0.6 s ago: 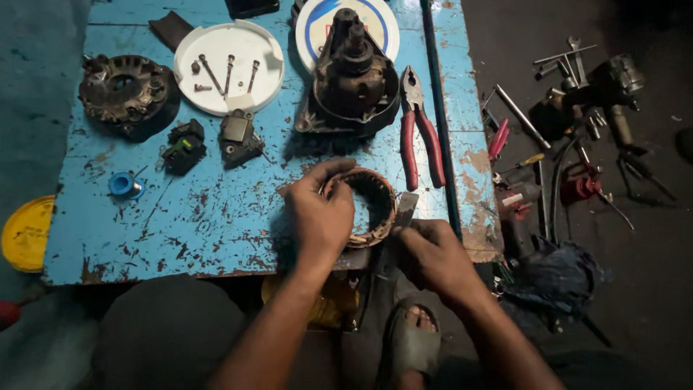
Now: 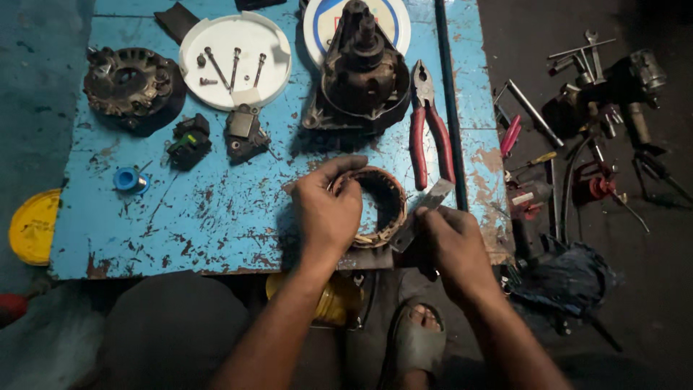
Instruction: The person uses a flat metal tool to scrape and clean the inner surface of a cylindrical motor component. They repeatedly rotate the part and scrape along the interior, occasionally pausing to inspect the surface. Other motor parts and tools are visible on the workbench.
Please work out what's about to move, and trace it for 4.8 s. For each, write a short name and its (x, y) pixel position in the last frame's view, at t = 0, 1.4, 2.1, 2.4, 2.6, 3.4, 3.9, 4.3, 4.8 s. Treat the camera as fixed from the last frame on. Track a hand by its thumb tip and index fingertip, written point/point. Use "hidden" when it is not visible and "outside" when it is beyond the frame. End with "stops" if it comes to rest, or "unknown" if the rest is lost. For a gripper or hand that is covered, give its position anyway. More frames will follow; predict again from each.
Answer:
flat metal scraper blade: (422, 214) (418, 224) (428, 215) (425, 211) (427, 213) (414, 223) (418, 222) (408, 234) (405, 233)
right hand: (422, 218)/(410, 237) (427, 217)/(418, 239) (426, 216)/(416, 237) (422, 210)/(415, 233) (423, 210)/(417, 235) (418, 216)/(415, 244) (414, 225)/(408, 252) (416, 226)/(408, 245) (409, 229)/(405, 248)

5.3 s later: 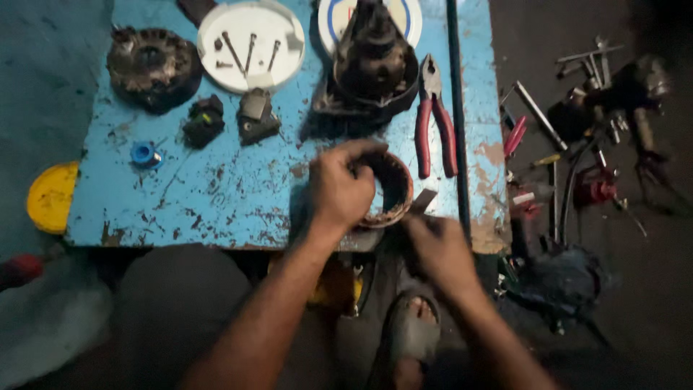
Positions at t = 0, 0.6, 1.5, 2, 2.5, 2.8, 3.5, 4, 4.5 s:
flat metal scraper blade: (409, 223) (409, 222) (415, 217) (411, 218) (401, 228) (407, 223) (409, 217) (406, 205) (542, 169)
left hand: (364, 166)/(381, 141) (368, 166)/(388, 144) (365, 165)/(388, 141) (368, 166)/(391, 143) (367, 169)/(393, 146) (369, 170)/(393, 148) (362, 170)/(386, 147) (357, 165)/(382, 141) (365, 160)/(386, 137)
right hand: (417, 208)/(415, 222) (414, 211)/(414, 222) (416, 213)/(411, 229) (415, 211)/(407, 229) (416, 212)/(416, 218) (415, 211)/(407, 222) (411, 211)/(405, 233) (411, 205)/(400, 223) (551, 161)/(522, 183)

